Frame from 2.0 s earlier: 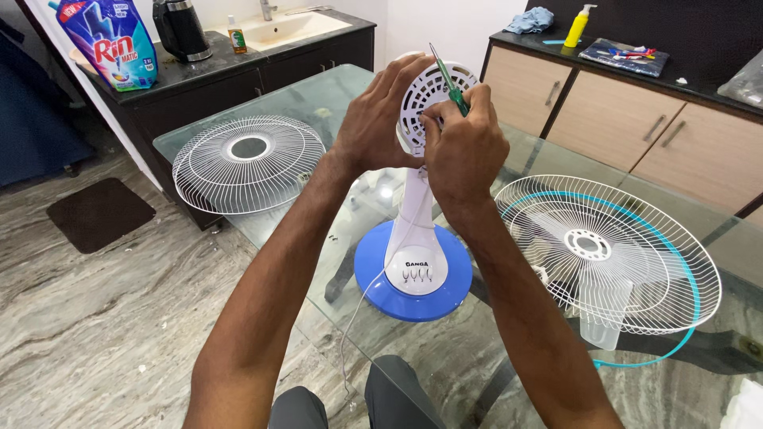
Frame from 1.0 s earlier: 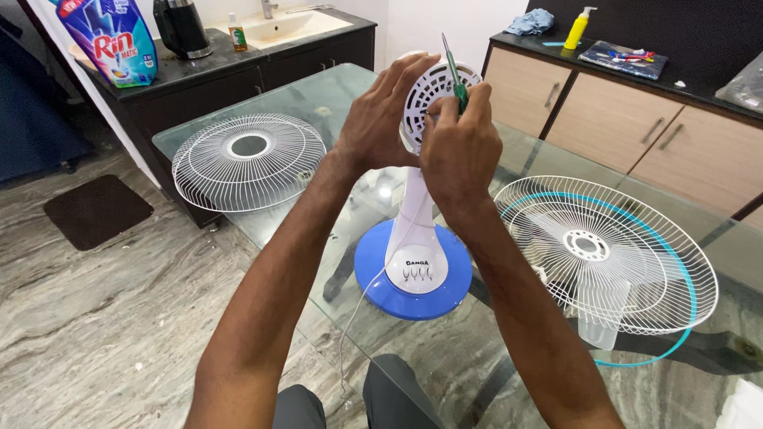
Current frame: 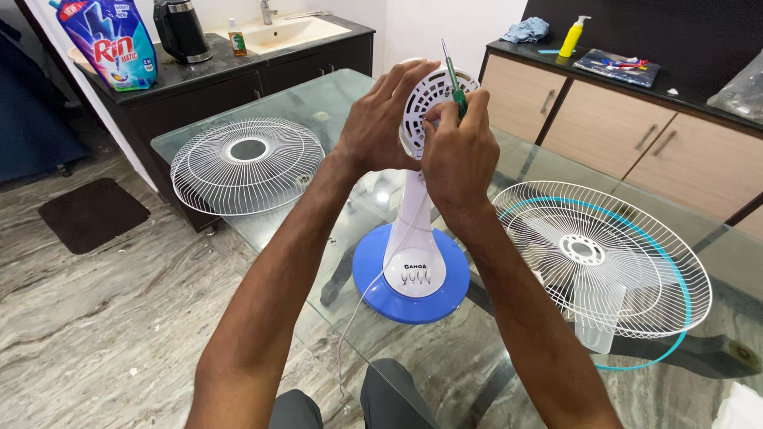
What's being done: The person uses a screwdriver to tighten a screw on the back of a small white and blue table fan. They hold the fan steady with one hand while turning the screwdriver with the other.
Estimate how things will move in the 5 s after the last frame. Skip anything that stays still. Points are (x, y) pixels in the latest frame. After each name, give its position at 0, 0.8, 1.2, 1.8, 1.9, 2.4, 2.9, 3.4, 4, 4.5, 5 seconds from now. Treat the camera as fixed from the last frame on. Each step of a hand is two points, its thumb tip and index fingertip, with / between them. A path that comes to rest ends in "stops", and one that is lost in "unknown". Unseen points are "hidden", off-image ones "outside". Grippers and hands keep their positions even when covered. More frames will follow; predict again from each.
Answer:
green-handled screwdriver: (455, 87) (459, 83) (454, 94) (456, 101) (453, 104) (457, 104) (452, 112) (450, 109) (453, 112) (487, 118) (457, 167)
left hand: (433, 153)/(431, 62) (433, 157)/(433, 61) (435, 154)/(433, 62) (435, 156)/(433, 61) (435, 157)/(433, 62) (435, 156)/(434, 62) (438, 158)/(436, 62) (435, 158)/(434, 63) (433, 162)/(434, 64) (429, 169)/(431, 61) (434, 132)/(432, 63)
right hand: (421, 125)/(439, 117) (423, 123)/(433, 113) (423, 124)/(440, 118) (421, 123)/(438, 116) (419, 122)/(439, 115) (421, 125)/(436, 118) (424, 124)/(435, 115) (419, 127)/(440, 116) (422, 124)/(433, 119) (450, 134)/(457, 92) (455, 182)/(483, 131)

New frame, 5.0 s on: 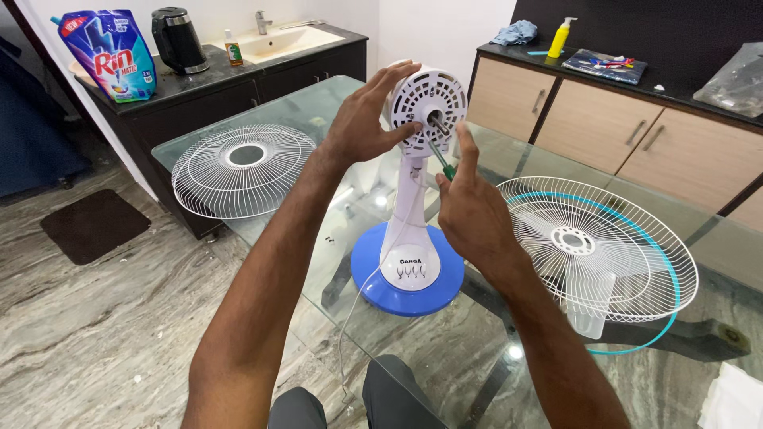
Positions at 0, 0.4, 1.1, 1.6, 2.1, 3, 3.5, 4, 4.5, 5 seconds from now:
green-handled screwdriver: (442, 162) (432, 149) (430, 147) (425, 138) (430, 134) stops
left hand: (420, 130)/(415, 65) (418, 127)/(413, 66) (416, 128)/(413, 67) (415, 127)/(413, 66) (416, 127)/(415, 67) (413, 127)/(415, 65) (415, 127)/(415, 66) (419, 167)/(410, 65) (417, 157)/(410, 68) (419, 159)/(410, 68)
right hand: (440, 177)/(465, 127) (431, 160)/(442, 141) (421, 155)/(433, 137) (417, 148)/(438, 128) (418, 145)/(447, 131) (417, 143)/(438, 134) (420, 133)/(448, 133) (427, 135)/(445, 129) (417, 141)/(447, 137) (426, 139)/(443, 128)

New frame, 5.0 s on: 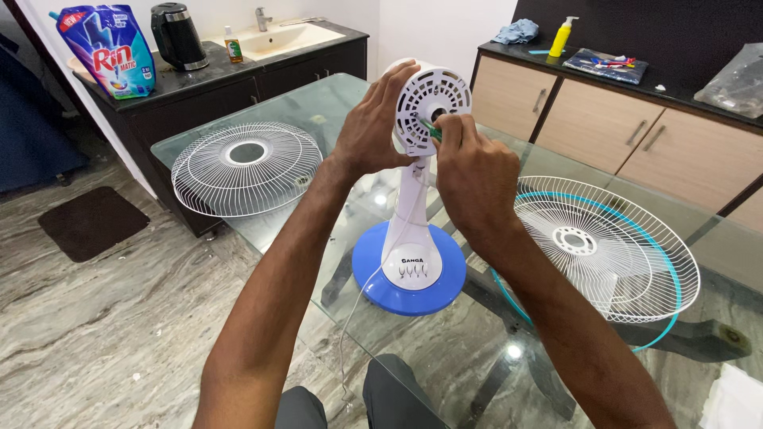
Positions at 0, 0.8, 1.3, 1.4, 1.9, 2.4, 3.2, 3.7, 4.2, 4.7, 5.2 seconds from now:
left hand: (422, 159)/(414, 68) (424, 157)/(416, 69) (432, 146)/(416, 66) (429, 129)/(418, 63) (420, 127)/(414, 72) (424, 127)/(416, 73) (421, 162)/(418, 65) (423, 159)/(415, 67) (444, 150)/(410, 64) (419, 172)/(415, 68) (428, 152)/(416, 67)
right hand: (430, 139)/(447, 128) (426, 137)/(455, 135) (428, 140)/(452, 132) (430, 141)/(448, 130) (431, 143)/(445, 135) (418, 139)/(445, 132) (446, 133)/(453, 123) (426, 131)/(458, 124) (442, 130)/(455, 107) (442, 138)/(455, 122) (428, 140)/(455, 133)

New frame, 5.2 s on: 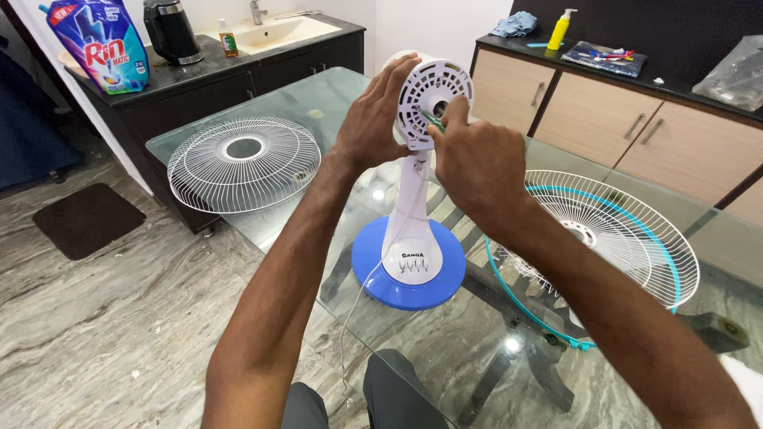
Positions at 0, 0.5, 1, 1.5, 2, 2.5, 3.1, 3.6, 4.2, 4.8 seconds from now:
left hand: (428, 146)/(416, 59) (418, 164)/(416, 57) (425, 150)/(418, 60) stops
right hand: (429, 133)/(456, 126) (441, 133)/(449, 111) (438, 128)/(457, 115) (442, 127)/(453, 111) (443, 126)/(449, 107) (447, 132)/(459, 122) (441, 141)/(459, 125) (437, 143)/(454, 126) stops

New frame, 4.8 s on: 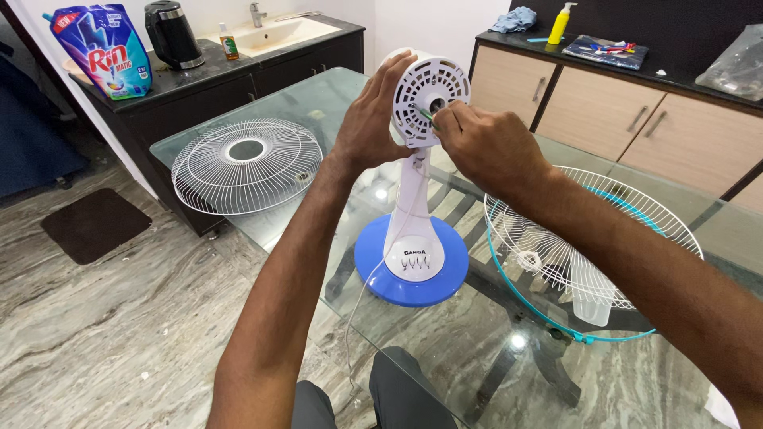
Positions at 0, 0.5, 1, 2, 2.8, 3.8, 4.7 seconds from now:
green-handled screwdriver: (428, 116) (426, 115) (426, 114) (426, 113) (424, 114) (439, 92) (437, 108)
right hand: (437, 137)/(451, 127) (441, 128)/(450, 118) (440, 130)/(451, 120) (441, 131)/(449, 121) (441, 133)/(447, 120) (437, 122)/(451, 96) (437, 121)/(462, 93)

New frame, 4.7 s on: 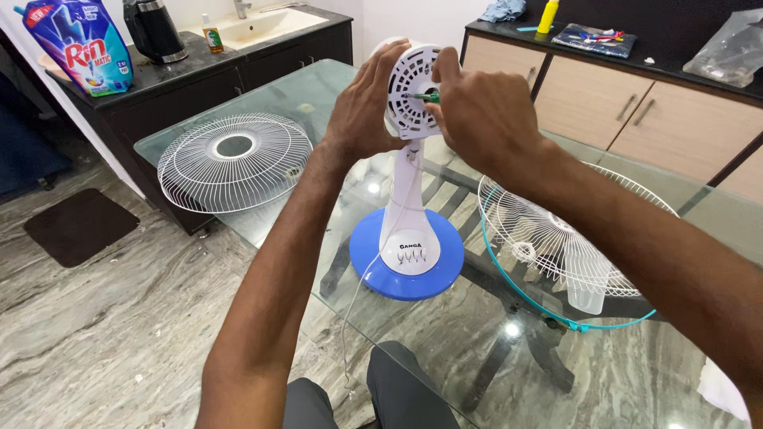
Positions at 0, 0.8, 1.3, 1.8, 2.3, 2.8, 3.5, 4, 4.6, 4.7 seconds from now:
green-handled screwdriver: (428, 98) (421, 100) (415, 101) (423, 100) (424, 104) (425, 106) (419, 102) (414, 98) (415, 107) (424, 102)
right hand: (428, 112)/(453, 82) (430, 118)/(456, 80) (427, 119)/(445, 107) (444, 104)/(455, 79) (436, 112)/(454, 104) (439, 117)/(454, 106) (423, 116)/(432, 102) (412, 114)/(444, 89) (419, 129)/(432, 119) (416, 122)/(433, 113)

